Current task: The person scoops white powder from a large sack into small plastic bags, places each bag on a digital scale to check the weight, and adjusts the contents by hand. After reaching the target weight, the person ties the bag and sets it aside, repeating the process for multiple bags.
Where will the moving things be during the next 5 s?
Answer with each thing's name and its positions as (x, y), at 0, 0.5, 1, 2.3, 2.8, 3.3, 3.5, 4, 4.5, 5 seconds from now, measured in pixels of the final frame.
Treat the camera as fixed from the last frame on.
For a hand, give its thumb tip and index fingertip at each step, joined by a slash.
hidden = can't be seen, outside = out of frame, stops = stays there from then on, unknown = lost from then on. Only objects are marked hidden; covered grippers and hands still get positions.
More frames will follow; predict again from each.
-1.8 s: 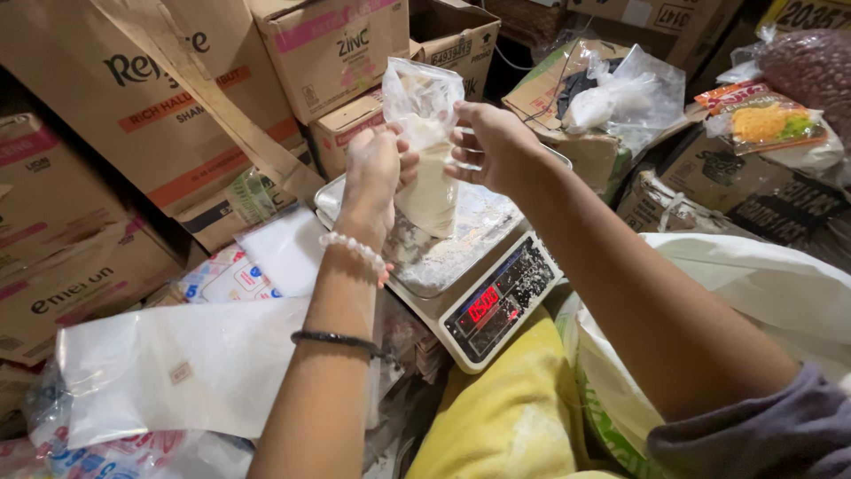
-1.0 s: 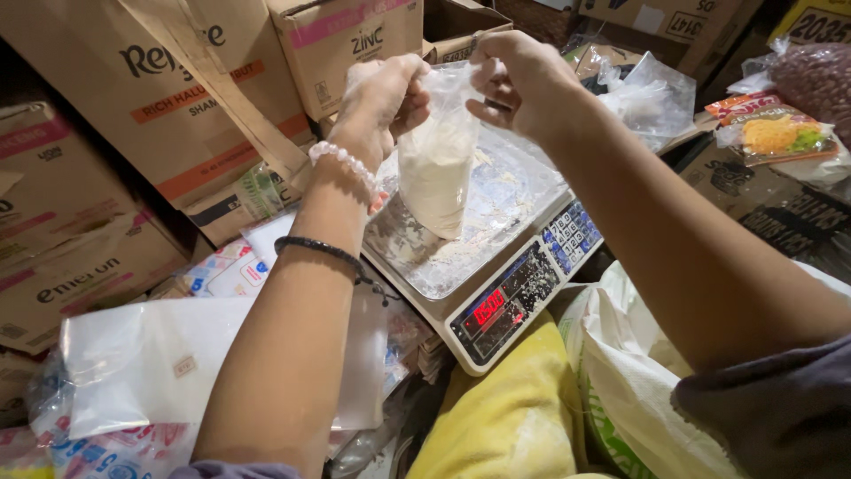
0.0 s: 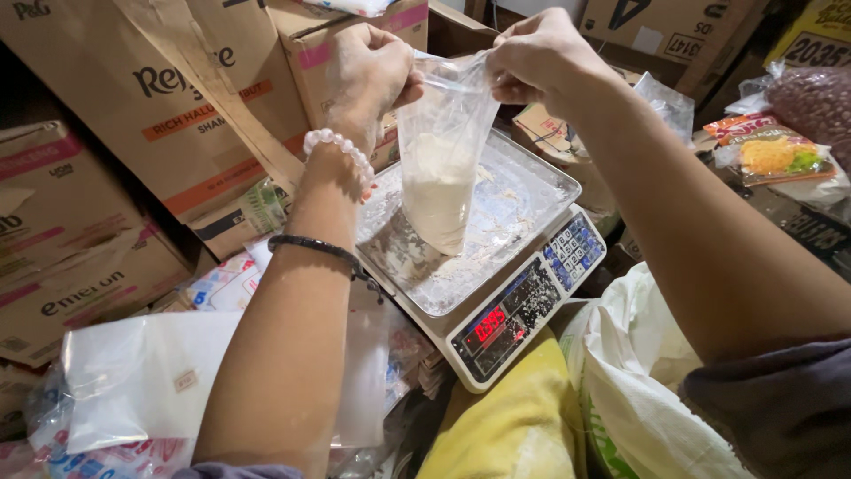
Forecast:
clear plastic bag of white powder: (441, 176) (440, 169) (437, 170) (452, 225) (456, 243) (458, 248) (462, 240) (461, 246) (461, 228) (455, 219)
left hand: (402, 49)/(398, 47) outside (451, 103)/(431, 82) (462, 157)/(442, 156) (440, 159)/(433, 170) (435, 159)/(427, 161) (446, 160)/(436, 162) (463, 157)/(449, 148) (471, 142)/(463, 176) (460, 137)/(470, 164)
right hand: (488, 66)/(495, 62) (498, 54)/(509, 53) (513, 83)/(524, 47) (440, 107)/(429, 126) (414, 76)/(406, 111) (424, 91)/(417, 133) (401, 97)/(412, 137) (460, 192)/(422, 127) (470, 153)/(480, 165) (482, 130)/(485, 125)

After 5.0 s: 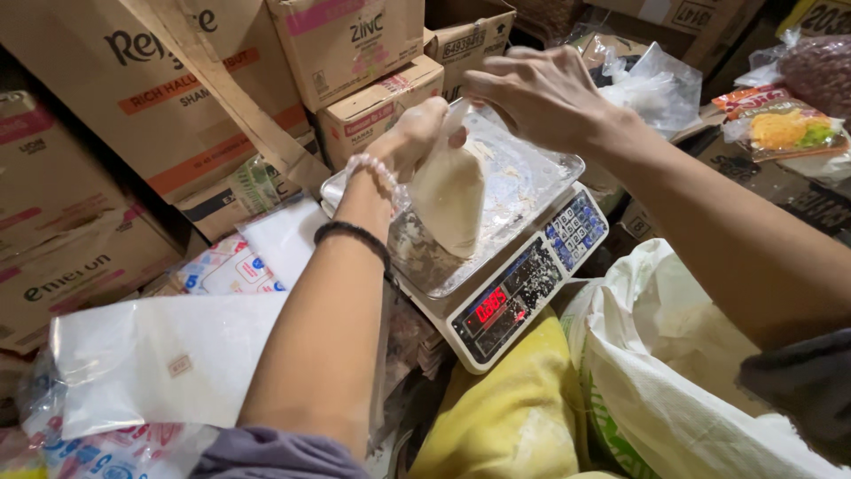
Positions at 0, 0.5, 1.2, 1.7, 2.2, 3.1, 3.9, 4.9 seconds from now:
clear plastic bag of white powder: (449, 193) (453, 188) (464, 190) (451, 177) (450, 169) (471, 138) (446, 210) (449, 214)
left hand: (453, 106)/(464, 135) (449, 101)/(485, 67) (444, 137)/(452, 136) (442, 108)/(438, 107) (450, 92)/(443, 93) (456, 131)/(447, 143) (441, 152)/(435, 155) (450, 139)/(445, 139)
right hand: (476, 97)/(479, 91) (471, 104)/(466, 101) (484, 105)/(485, 113) (466, 101)/(438, 91) (471, 90)/(462, 103) (454, 146)/(441, 161) (454, 147)/(454, 105) (455, 136)/(453, 133)

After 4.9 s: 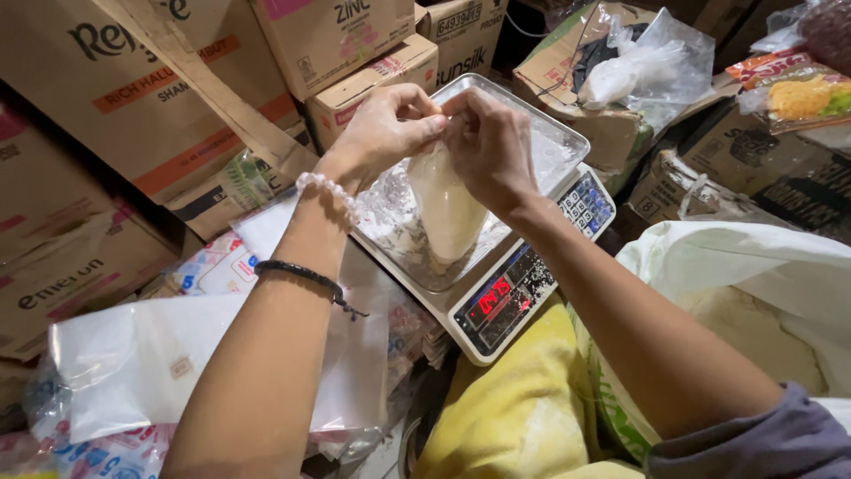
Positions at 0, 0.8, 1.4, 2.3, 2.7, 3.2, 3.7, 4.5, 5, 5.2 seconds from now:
clear plastic bag of white powder: (445, 202) (449, 202) (449, 197) (436, 188) (447, 199) (422, 164) (421, 161) (445, 155) (445, 168) (444, 157)
left hand: (445, 121)/(439, 121) (445, 116)/(442, 115) (435, 93)/(448, 100) (430, 66)/(438, 86) (434, 110)/(445, 79) (438, 103)/(440, 93) (439, 105)/(429, 83) (423, 103)/(431, 107) (400, 102)/(414, 113) (386, 81)/(409, 101)
right hand: (450, 117)/(448, 115) (466, 99)/(470, 112) (445, 106)/(456, 91) (440, 89)/(449, 99) (445, 98)/(456, 94) (427, 85)/(439, 91) (436, 72)/(443, 80) (468, 78)/(452, 92) (477, 131)/(451, 152) (482, 131)/(447, 144)

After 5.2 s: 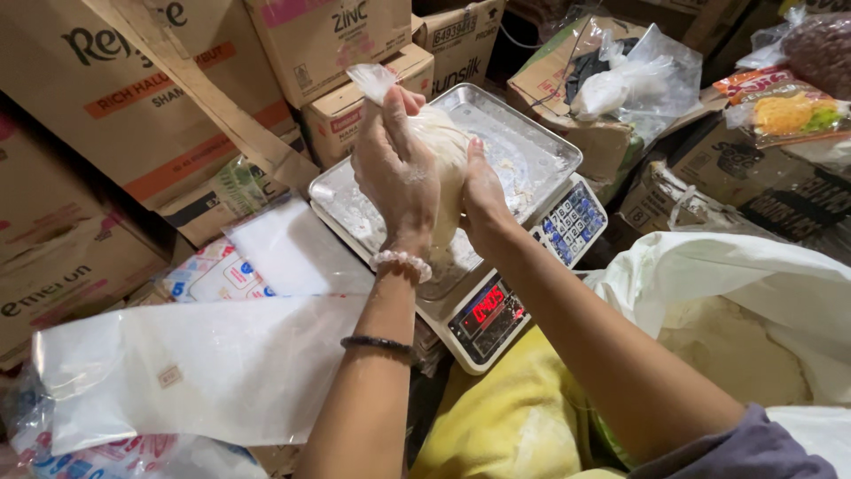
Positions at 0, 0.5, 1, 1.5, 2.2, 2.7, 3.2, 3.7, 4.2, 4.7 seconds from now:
clear plastic bag of white powder: (444, 166) (472, 150) (553, 164) (689, 195) outside outside outside outside outside hidden
left hand: (391, 93)/(413, 112) (416, 56)/(444, 81) (525, 39)/(549, 66) (727, 70)/(731, 103) outside outside outside outside outside outside
right hand: (481, 141)/(446, 153) (513, 131)/(451, 136) (586, 144)/(518, 136) (714, 188)/(641, 160) outside/(799, 227) outside outside outside outside outside

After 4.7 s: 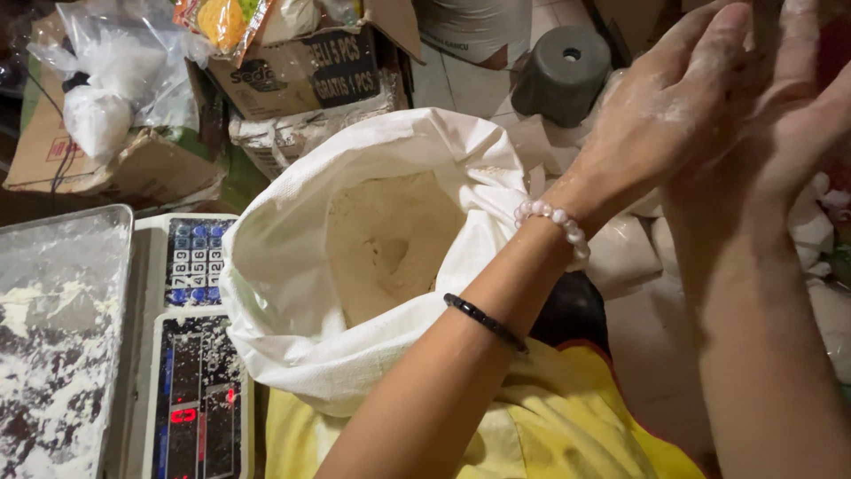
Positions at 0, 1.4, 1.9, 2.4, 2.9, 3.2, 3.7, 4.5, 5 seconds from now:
left hand: (725, 30)/(720, 15) (418, 210)/(447, 174) (282, 296)/(327, 253) (64, 457)/(126, 383) outside outside outside outside outside
right hand: outside (537, 205)/(460, 161) (378, 283)/(315, 249) (172, 420)/(125, 380) outside outside outside outside outside

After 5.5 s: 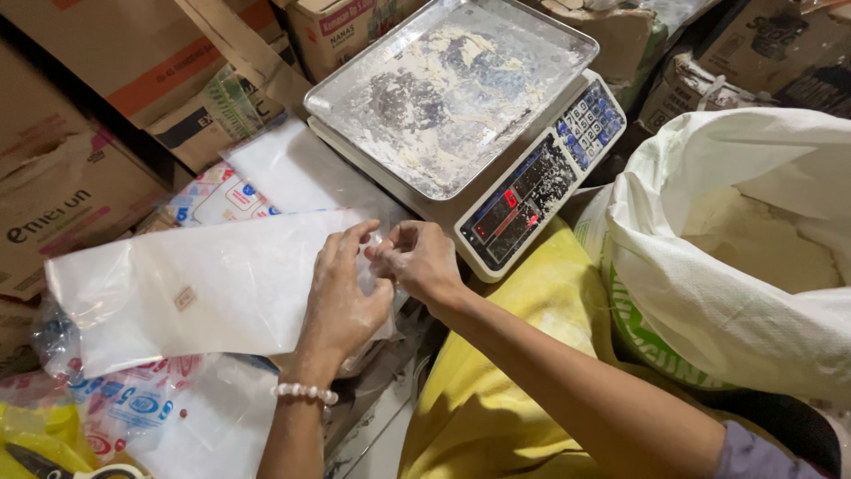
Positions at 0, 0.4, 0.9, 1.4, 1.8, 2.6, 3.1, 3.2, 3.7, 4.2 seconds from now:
empty clear plastic bag: hidden hidden (370, 277) (374, 256) (370, 247) (406, 217) (473, 190) (492, 178) (562, 166) (586, 208)
left hand: (383, 281)/(372, 224) (378, 283)/(354, 261) (387, 286)/(361, 265) (344, 254)/(338, 265) (369, 264)/(356, 243) (385, 257)/(379, 247) (398, 248)/(398, 236) (404, 239)/(403, 227) (451, 210)/(441, 208) (528, 247)/(503, 263)
right hand: (374, 251)/(382, 256) (367, 257)/(386, 237) (362, 273)/(387, 275) (388, 257)/(408, 243) (366, 251)/(365, 245) (429, 215)/(428, 215) (559, 152)/(541, 170) (586, 145)/(566, 164) (685, 123)/(664, 149) (760, 110)/(732, 135)

